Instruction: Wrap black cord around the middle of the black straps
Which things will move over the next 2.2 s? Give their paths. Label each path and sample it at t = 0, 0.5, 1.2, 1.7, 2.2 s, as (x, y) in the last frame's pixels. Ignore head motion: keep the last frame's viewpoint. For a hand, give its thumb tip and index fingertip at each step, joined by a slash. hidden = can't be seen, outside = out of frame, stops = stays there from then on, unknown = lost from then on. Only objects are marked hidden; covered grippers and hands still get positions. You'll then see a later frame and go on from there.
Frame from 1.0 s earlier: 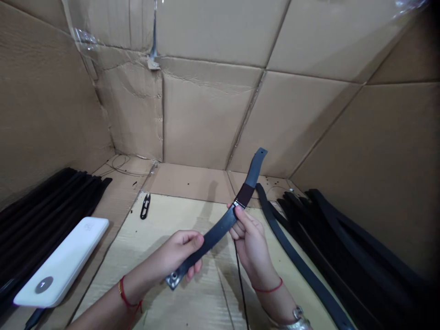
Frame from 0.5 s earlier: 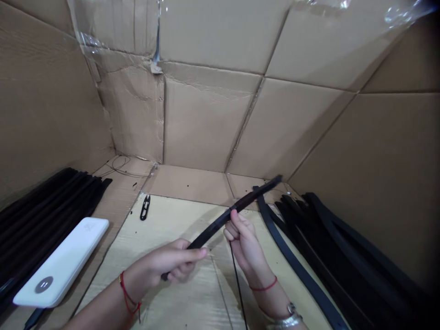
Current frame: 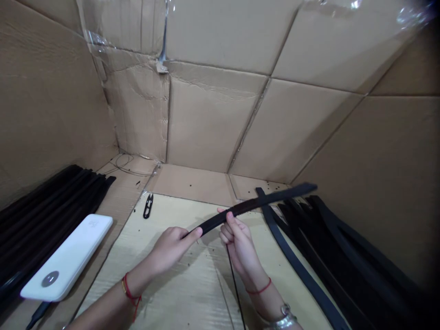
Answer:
black strap with cord-wrapped middle: (234, 212) (235, 211) (231, 213) (229, 208) (210, 222)
black cord: (232, 272) (239, 273) (240, 274) (237, 273) (230, 282)
left hand: (202, 228)/(186, 249) (206, 239)/(191, 250) (210, 242)/(208, 268) (208, 232)/(194, 253) (199, 224)/(214, 259)
right hand: (229, 211)/(224, 217) (230, 212)/(225, 219) (234, 212)/(230, 223) (226, 214)/(216, 214) (209, 224)/(209, 243)

